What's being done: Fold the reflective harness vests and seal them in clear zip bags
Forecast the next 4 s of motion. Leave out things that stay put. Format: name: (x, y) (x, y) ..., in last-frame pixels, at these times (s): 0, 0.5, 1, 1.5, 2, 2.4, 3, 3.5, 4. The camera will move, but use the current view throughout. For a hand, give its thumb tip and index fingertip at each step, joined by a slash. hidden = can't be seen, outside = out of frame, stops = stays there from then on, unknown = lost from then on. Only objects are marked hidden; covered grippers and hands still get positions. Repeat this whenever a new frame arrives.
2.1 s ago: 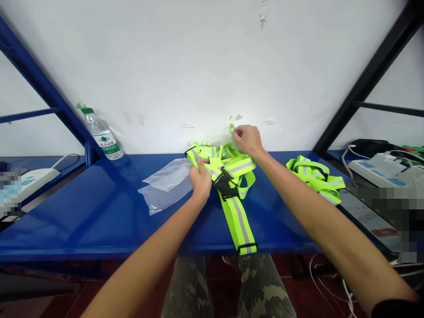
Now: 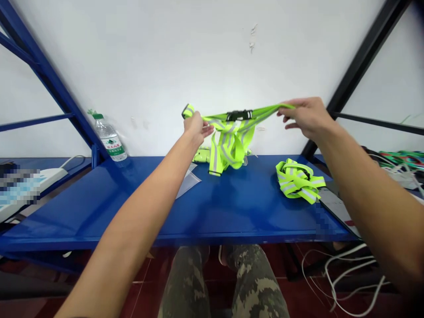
neon yellow reflective harness vest: (233, 133) (226, 170) (232, 172) (229, 174) (227, 175) (227, 174) (228, 174) (228, 174) (233, 178)
left hand: (199, 111)/(202, 114) (201, 164)/(208, 167) (214, 168)/(220, 179) (229, 181)/(226, 171) (222, 184)/(223, 175) (218, 181)/(220, 175) (230, 190)/(228, 181) (220, 173)/(222, 171) (176, 163)/(167, 157)
right hand: (280, 110)/(276, 110) (261, 176)/(264, 166) (271, 174)/(277, 157) (242, 192)/(239, 181) (238, 198)/(237, 190) (240, 200)/(242, 193) (238, 197)/(237, 190) (243, 191)/(245, 188) (316, 158)/(320, 158)

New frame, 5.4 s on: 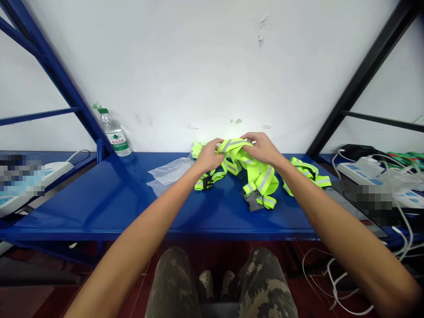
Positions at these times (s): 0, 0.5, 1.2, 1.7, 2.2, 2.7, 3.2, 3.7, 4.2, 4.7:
neon yellow reflective harness vest: (242, 168) (240, 164) (236, 161) (239, 164) (242, 165) (244, 175) (243, 165) (243, 177) (239, 173) (233, 158)
left hand: (223, 159)/(227, 143) (213, 122)/(218, 116) (218, 116)/(215, 108) (235, 158)/(245, 135) (228, 131)/(229, 132) (242, 174)/(241, 169) (233, 136)/(224, 135) (246, 162)/(237, 163) (235, 151)/(243, 138) (238, 134)/(243, 116)
right hand: (244, 148)/(238, 144) (246, 154)/(242, 152) (250, 154)/(249, 144) (254, 129)/(250, 120) (259, 133)/(254, 128) (260, 147)/(242, 135) (264, 136)/(260, 137) (249, 146)/(247, 144) (239, 161)/(238, 163) unknown

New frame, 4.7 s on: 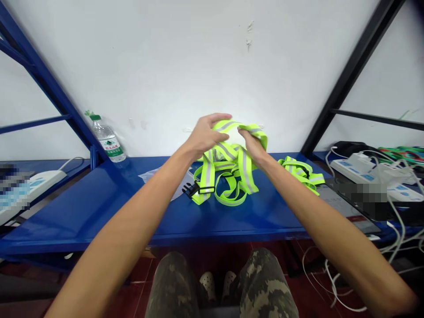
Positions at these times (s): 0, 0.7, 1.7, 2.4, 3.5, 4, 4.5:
left hand: (229, 136)/(234, 119) (204, 131)/(202, 127) (223, 136)/(218, 118) (229, 145)/(229, 124) (231, 131)/(227, 127) unknown

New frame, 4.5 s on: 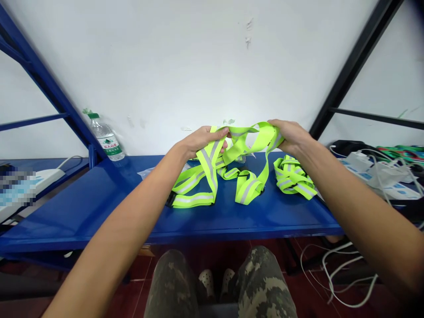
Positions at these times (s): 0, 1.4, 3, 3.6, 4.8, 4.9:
neon yellow reflective harness vest: (227, 159) (226, 159) (242, 157) (224, 169) stops
left hand: (232, 129)/(229, 140) (221, 146)/(219, 138) (224, 171)/(228, 144) (225, 169)/(228, 155) (227, 167)/(234, 147) (231, 167)/(235, 151)
right hand: (264, 123)/(268, 126) (278, 127)/(271, 132) (288, 94)/(274, 103) (227, 161)/(226, 157) (228, 167)/(219, 156) (230, 164)/(225, 160)

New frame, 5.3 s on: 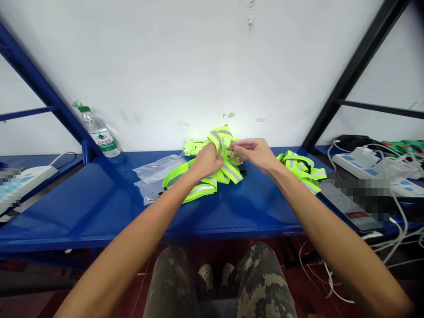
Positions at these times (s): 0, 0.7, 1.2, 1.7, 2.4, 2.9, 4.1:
neon yellow reflective harness vest: (219, 166) (217, 158) (224, 154) (222, 141) (214, 167) (220, 138) (229, 135)
left hand: (219, 158)/(223, 153) (216, 139)/(216, 134) (218, 122)/(218, 120) (195, 121)/(192, 122) (213, 133)/(215, 120) (182, 149)/(180, 152) (208, 103)/(198, 96)
right hand: (234, 146)/(233, 145) (243, 152)/(239, 145) (260, 121)/(257, 116) (328, 98)/(318, 90) (224, 176)/(230, 175) (351, 79)/(343, 73) (242, 116)/(243, 125)

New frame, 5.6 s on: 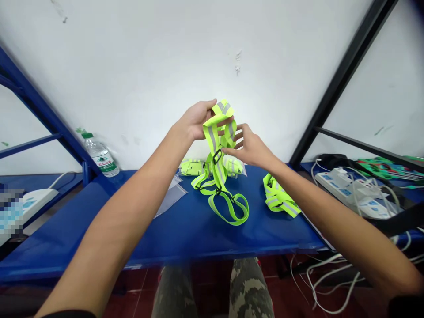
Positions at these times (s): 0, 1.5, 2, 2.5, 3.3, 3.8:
neon yellow reflective harness vest: (219, 159) (237, 152) (231, 154) (232, 150) (243, 165) (245, 173)
left hand: (221, 102)/(228, 109) (243, 153)/(245, 137) (222, 130)/(215, 139) (185, 118)/(177, 131) (243, 157)/(245, 146) (239, 145)/(233, 152)
right hand: (225, 155)/(230, 138) (230, 92)/(245, 90) unknown

